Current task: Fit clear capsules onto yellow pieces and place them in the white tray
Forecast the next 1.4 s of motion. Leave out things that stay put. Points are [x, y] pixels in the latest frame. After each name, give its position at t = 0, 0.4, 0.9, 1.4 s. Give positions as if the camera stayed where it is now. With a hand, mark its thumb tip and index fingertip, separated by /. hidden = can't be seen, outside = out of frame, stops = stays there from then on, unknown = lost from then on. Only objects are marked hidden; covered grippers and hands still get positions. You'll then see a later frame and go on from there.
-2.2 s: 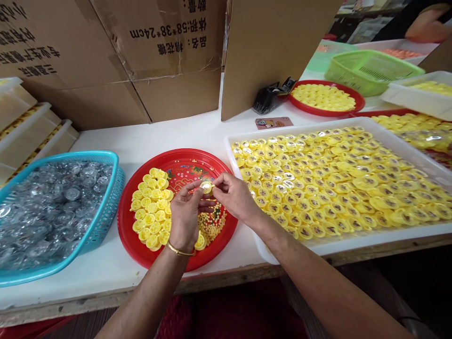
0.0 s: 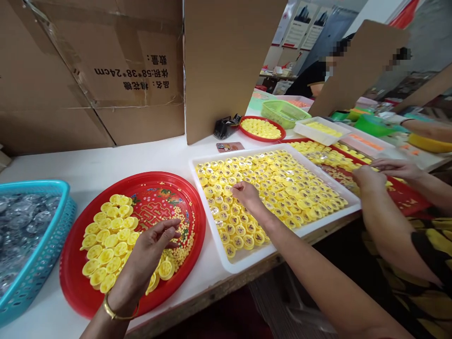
left hand: [178, 227]/[180, 223] [87, 220]/[96, 213] [10, 271]/[20, 267] outside/[5, 257]
right hand: [230, 188]/[232, 190] [204, 195]/[204, 193] [130, 200]/[118, 203] [132, 197]/[130, 199]

